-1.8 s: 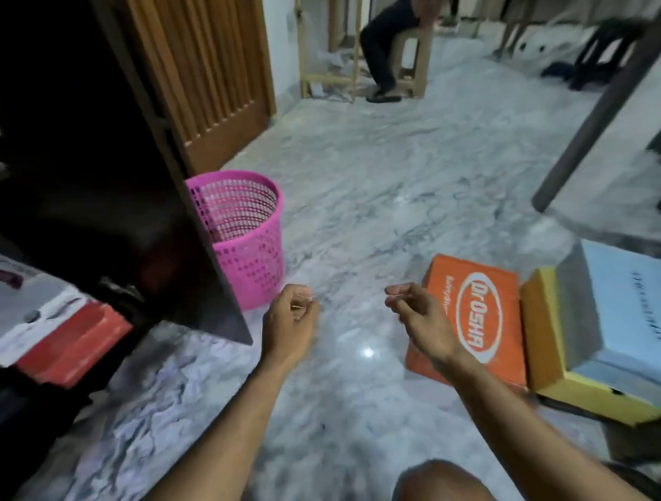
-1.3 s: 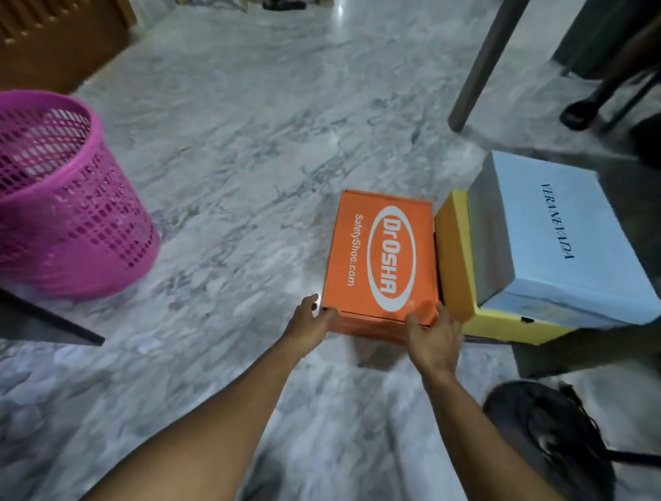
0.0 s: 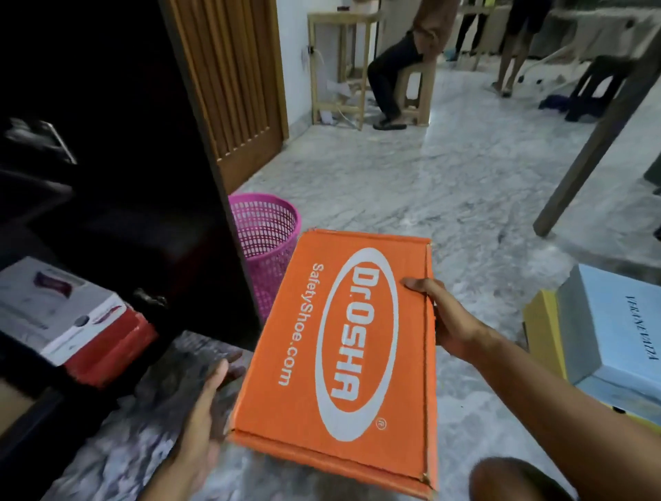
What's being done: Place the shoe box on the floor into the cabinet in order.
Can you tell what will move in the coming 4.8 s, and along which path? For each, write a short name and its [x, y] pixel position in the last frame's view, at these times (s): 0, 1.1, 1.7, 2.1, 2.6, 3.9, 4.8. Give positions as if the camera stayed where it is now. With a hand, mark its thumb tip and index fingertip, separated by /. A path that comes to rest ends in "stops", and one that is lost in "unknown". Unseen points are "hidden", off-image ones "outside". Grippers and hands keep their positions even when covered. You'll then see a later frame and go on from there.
light blue shoe box: [617, 336] hidden hidden hidden hidden outside [574, 298]
right hand: [403, 281]/[406, 281] [53, 205]/[74, 217] outside outside outside outside [620, 300]/[620, 298]

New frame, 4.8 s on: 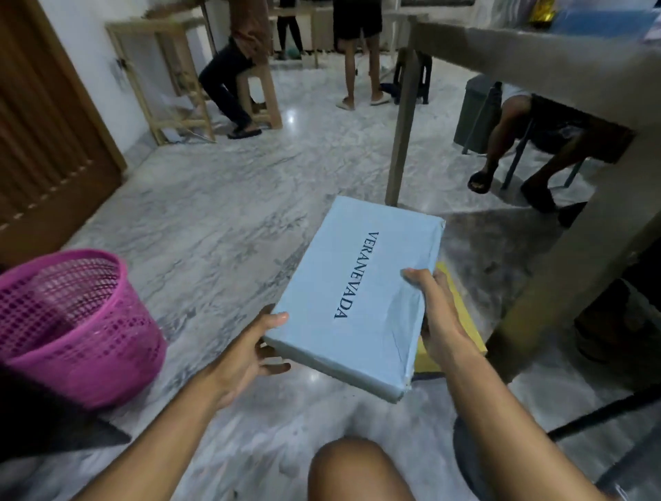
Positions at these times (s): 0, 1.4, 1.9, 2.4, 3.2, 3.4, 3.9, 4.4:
yellow shoe box: [456, 320] [456, 320] [456, 320] [456, 320] [456, 320] [433, 317] [429, 328] [340, 331]
right hand: [402, 275]/[410, 268] outside outside outside [399, 325]/[396, 321] [458, 336]/[469, 329] [450, 360]/[455, 370] [386, 295]/[396, 299]

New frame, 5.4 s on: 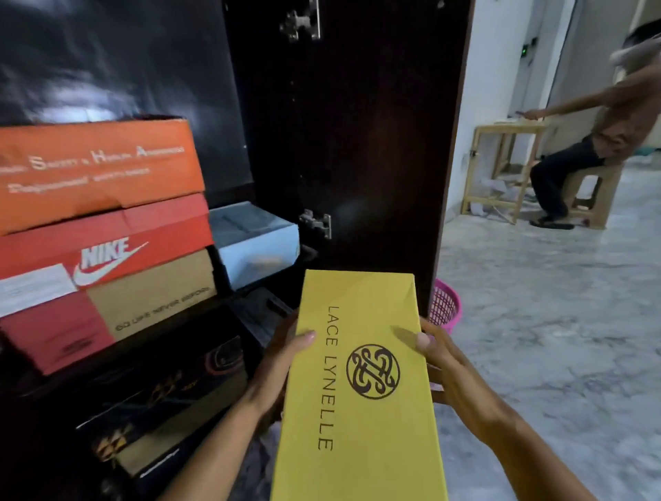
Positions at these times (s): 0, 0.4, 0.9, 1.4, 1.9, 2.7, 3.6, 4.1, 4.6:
yellow shoe box: [359, 384] [307, 260] [261, 215] [252, 204] [265, 213] stops
black Skechers shoe box: hidden hidden hidden hidden hidden outside outside outside [484, 440]
left hand: [318, 337]/[324, 328] [256, 222]/[253, 238] [236, 218]/[225, 227] [261, 233]/[257, 225] [383, 300]/[386, 292] outside outside [604, 480]/[595, 480] [460, 412]/[454, 385]
right hand: [417, 337]/[410, 317] [365, 283]/[361, 286] [300, 221]/[307, 228] [272, 228]/[268, 228] [418, 301]/[410, 293] outside outside outside [528, 393]/[526, 374]

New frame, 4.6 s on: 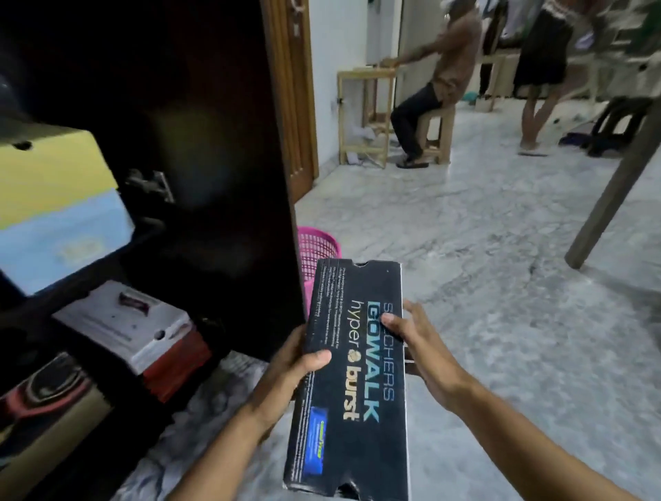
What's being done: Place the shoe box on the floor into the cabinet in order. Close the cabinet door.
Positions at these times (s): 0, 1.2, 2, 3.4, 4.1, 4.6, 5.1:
black Skechers shoe box: [353, 377] outside outside hidden hidden hidden hidden
dark right cabinet door: [217, 165] [217, 165] [199, 52] outside outside outside outside
left hand: [329, 357]/[327, 330] outside outside unknown
right hand: [385, 318]/[388, 300] outside/[16, 95] outside outside outside outside outside

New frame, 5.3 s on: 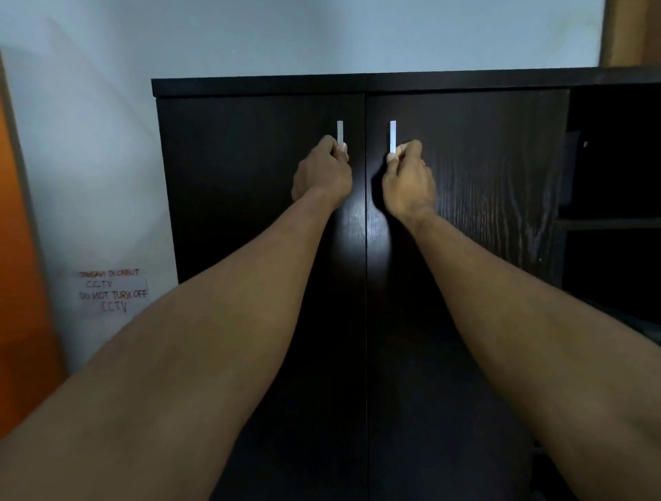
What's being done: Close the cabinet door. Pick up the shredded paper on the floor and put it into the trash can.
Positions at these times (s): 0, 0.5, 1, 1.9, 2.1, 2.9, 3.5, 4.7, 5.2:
dark right cabinet door: [460, 294] outside stops
dark left cabinet door: [274, 289] outside stops
left hand: [337, 145]/[343, 156] [347, 197]/[331, 182] [349, 427]/[347, 411] outside outside outside outside outside outside
right hand: [396, 155]/[397, 158] [399, 192]/[397, 182] [387, 403]/[382, 393] outside outside outside outside outside outside

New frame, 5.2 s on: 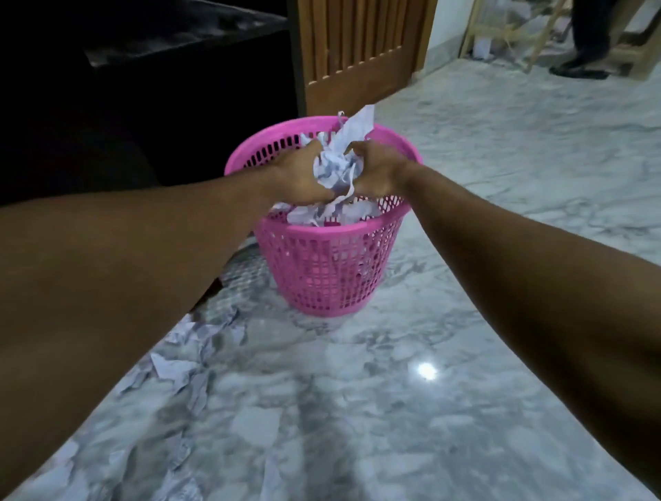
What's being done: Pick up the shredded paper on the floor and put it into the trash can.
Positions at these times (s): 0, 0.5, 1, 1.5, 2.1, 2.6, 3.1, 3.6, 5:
large bunch of shredded paper: [336, 170] [321, 262] stops
small bunch of shredded paper: [170, 382] [170, 382] [170, 382] [144, 432] [135, 437] [133, 466] [143, 478] [162, 485] [136, 491]
left hand: [356, 192]/[333, 163] [326, 180]/[312, 145] [215, 443]/[215, 406] outside/[204, 492] outside [63, 484]/[40, 464] outside [41, 492]/[51, 462] outside
right hand: [332, 197]/[341, 166] [334, 176]/[339, 155] [277, 420]/[277, 391] [256, 463]/[249, 460] [177, 336]/[189, 313] [104, 457]/[104, 426] [51, 487]/[52, 444] [46, 495]/[45, 461] [125, 486]/[109, 471]

